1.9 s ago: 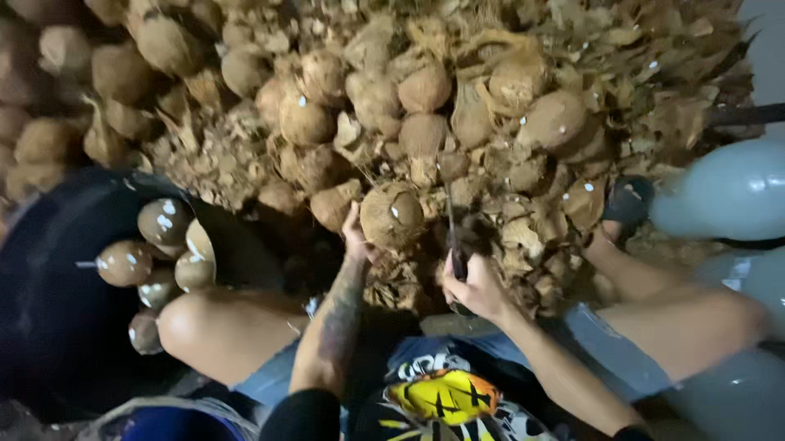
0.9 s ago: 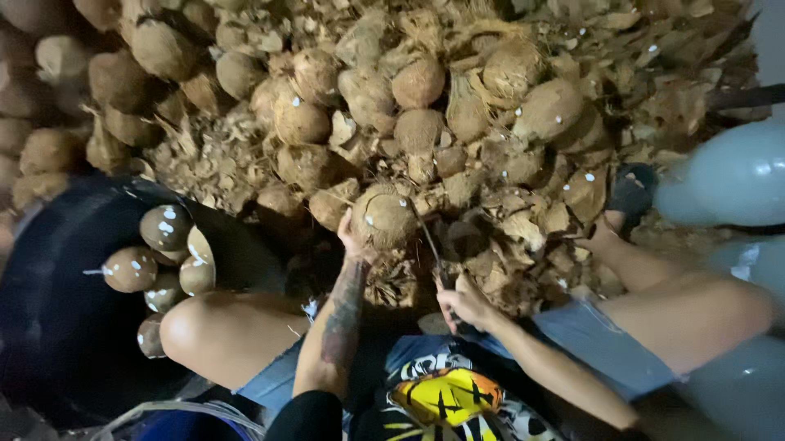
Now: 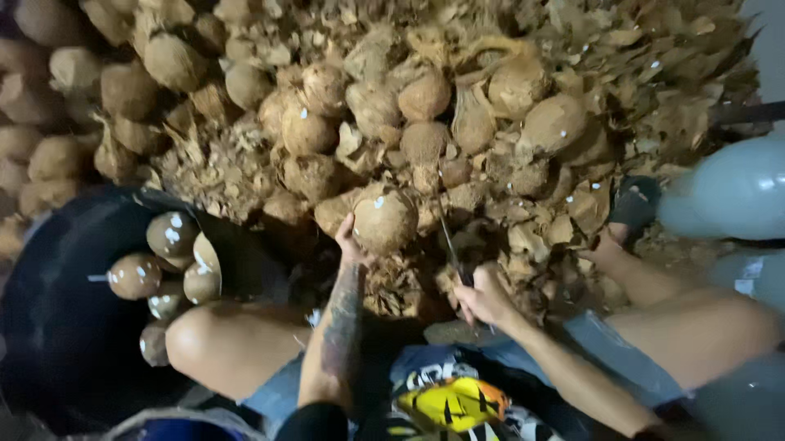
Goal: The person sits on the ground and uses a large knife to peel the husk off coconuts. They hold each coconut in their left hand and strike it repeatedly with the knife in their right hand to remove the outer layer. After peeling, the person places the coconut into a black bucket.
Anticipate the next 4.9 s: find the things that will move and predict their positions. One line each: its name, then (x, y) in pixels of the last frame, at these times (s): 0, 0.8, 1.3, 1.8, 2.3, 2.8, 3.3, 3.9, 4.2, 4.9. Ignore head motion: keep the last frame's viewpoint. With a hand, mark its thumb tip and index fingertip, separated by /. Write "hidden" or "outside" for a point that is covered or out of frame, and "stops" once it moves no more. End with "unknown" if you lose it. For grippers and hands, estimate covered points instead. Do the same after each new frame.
large curved knife: (454, 251) (546, 326) (510, 234) (472, 227) (465, 242) (458, 240) (447, 240) (460, 238) (463, 272) (435, 262)
round coconut with white chips: (384, 219) (383, 235) (383, 228) (381, 228) (385, 234) (384, 233) (382, 233) (394, 229) (398, 235) (399, 239)
left hand: (355, 214)/(375, 209) (356, 224)/(379, 220) (349, 217)/(378, 214) (348, 210)/(373, 206) (352, 215)/(378, 212) (350, 214)/(377, 214) (349, 218)/(373, 213) (359, 213)/(386, 211) (385, 221)/(396, 208) (394, 219)/(398, 204)
right hand: (460, 305)/(466, 319) (484, 302)/(483, 315) (456, 292)/(461, 303) (451, 283)/(477, 313) (458, 302)/(465, 314) (455, 299)/(462, 312) (449, 304)/(465, 327) (458, 302)/(473, 318) (467, 310)/(478, 320) (456, 323)/(461, 308)

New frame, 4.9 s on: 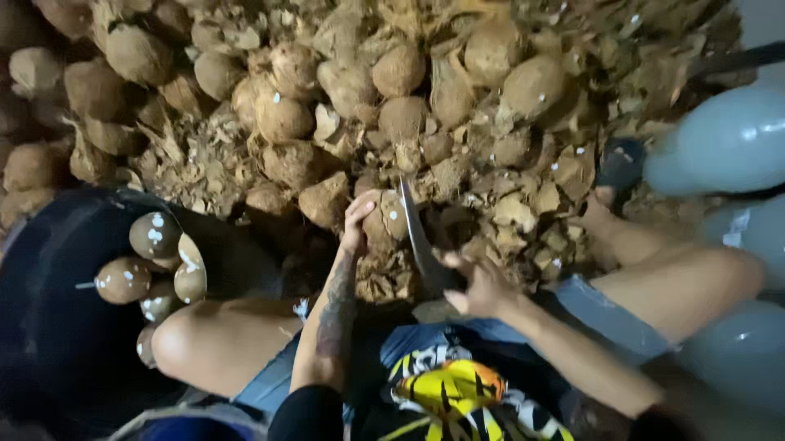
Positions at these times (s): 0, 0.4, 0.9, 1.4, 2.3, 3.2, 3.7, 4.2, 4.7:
large curved knife: (420, 239) (432, 228) (438, 219) (442, 249) (431, 257) (456, 216) (436, 221) (446, 255) (417, 239)
round coconut with white chips: (383, 219) (389, 218) (383, 219) (377, 211) (376, 214) (376, 219) (360, 203) (379, 210) (376, 213)
left hand: (376, 200)/(379, 184) (376, 203)/(378, 190) (343, 202)/(375, 200) (351, 205)/(368, 200) (348, 206)/(368, 199) (347, 206)/(368, 202) (319, 200)/(352, 188) (346, 197)/(370, 193) (348, 201)/(371, 195)
right hand: (444, 298)/(449, 282) (456, 286)/(468, 289) (453, 287)/(455, 273) (437, 287)/(438, 278) (430, 294)/(433, 297) (457, 258)/(459, 260) (442, 288)/(451, 300) (437, 292)/(449, 312) (433, 288)/(438, 294)

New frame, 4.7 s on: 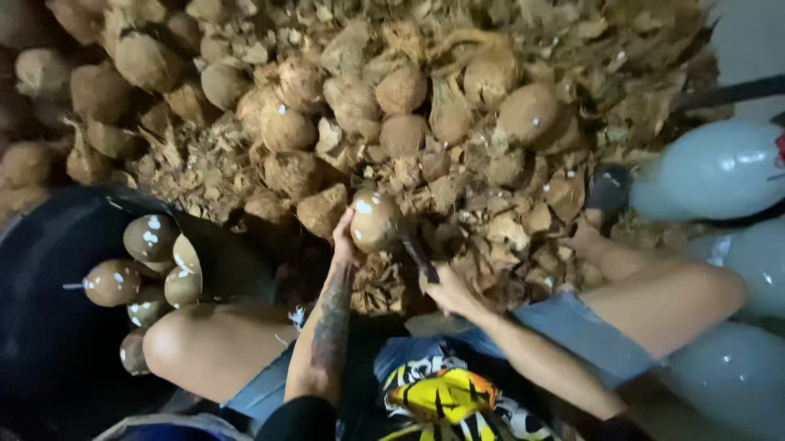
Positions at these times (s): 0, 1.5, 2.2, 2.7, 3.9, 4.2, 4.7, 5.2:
large curved knife: (415, 249) (441, 270) (443, 260) (416, 255) (500, 326) (442, 234) (439, 253) (451, 285)
right hand: (430, 298)/(434, 304) (427, 297)/(441, 299) (437, 295)/(448, 311) (430, 299)/(436, 309) (431, 293)/(437, 290) (436, 273)/(444, 306) (437, 291)/(444, 310) (438, 297)/(441, 311)

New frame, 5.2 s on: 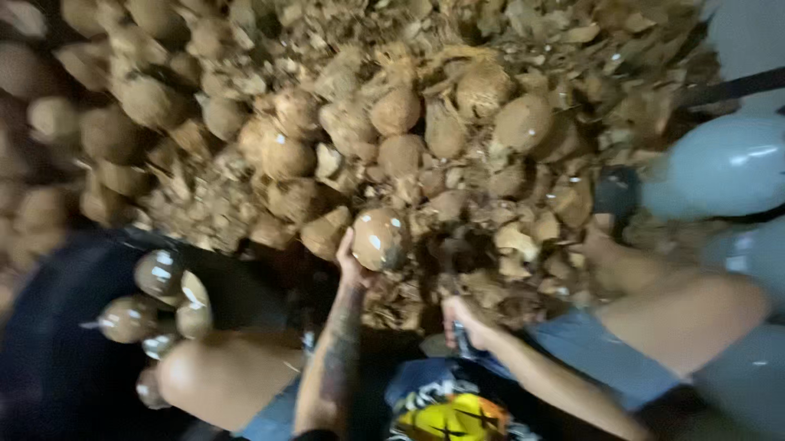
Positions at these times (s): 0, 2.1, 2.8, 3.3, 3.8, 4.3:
large curved knife: (454, 300) (448, 271) (449, 280) (418, 266) (444, 261) (518, 261)
right hand: (442, 314)/(446, 328) (429, 312)/(426, 293) (445, 316)/(450, 326) (432, 310)/(433, 292) (431, 314)/(440, 321) (444, 310)/(447, 322)

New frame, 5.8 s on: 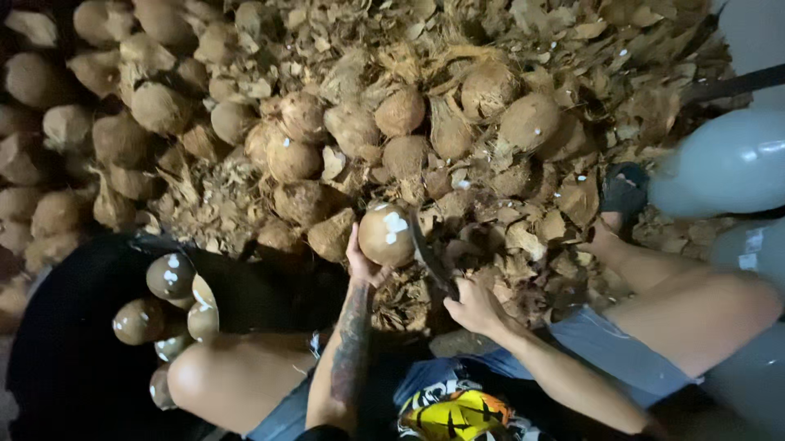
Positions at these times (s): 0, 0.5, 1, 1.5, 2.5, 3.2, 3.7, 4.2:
large curved knife: (428, 255) (449, 245) (433, 110) (419, 89) hidden hidden (331, 171) (436, 112)
round coconut with white chips: (386, 235) (389, 244) (389, 252) (376, 240) (154, 279) (132, 363) stops
large black bucket: (131, 347) (131, 347) (131, 347) (131, 347) (131, 347) (156, 316) (113, 366) (137, 347)
left hand: (356, 221)/(383, 220) (369, 226)/(391, 227) (361, 232)/(384, 231) (344, 224)/(371, 219) (122, 429)/outside outside outside (106, 420)/outside
right hand: (443, 305)/(455, 304) (458, 293)/(467, 282) (440, 166)/(458, 151) (433, 143)/(443, 124) (176, 317)/(107, 274) (155, 371)/(109, 392) (153, 284)/(118, 264) (483, 167)/(480, 137)

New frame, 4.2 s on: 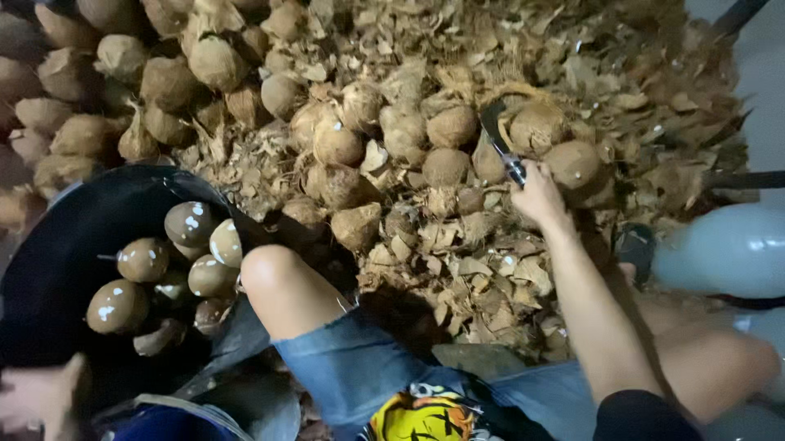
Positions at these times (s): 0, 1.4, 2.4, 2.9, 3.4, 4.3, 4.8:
large curved knife: (498, 137) (601, 230) (558, 241) (466, 283) (454, 279) (530, 329) (500, 159)
brown fibrous coconut: (356, 227) (368, 234) (417, 244) (416, 260) (412, 261) (408, 248) (406, 255)
left hand: (85, 362)/(3, 387) (373, 245)/(346, 235) (387, 210)/(414, 212) (403, 230)/(421, 241) (405, 232)/(415, 234) (385, 229)/(412, 229) (382, 234)/(404, 235)
right hand: (519, 199)/(521, 173) (535, 292)/(544, 291) (504, 296)/(510, 307) (461, 333)/(470, 348) (452, 328)/(462, 331) (493, 315)/(481, 320) (492, 216)/(494, 210)

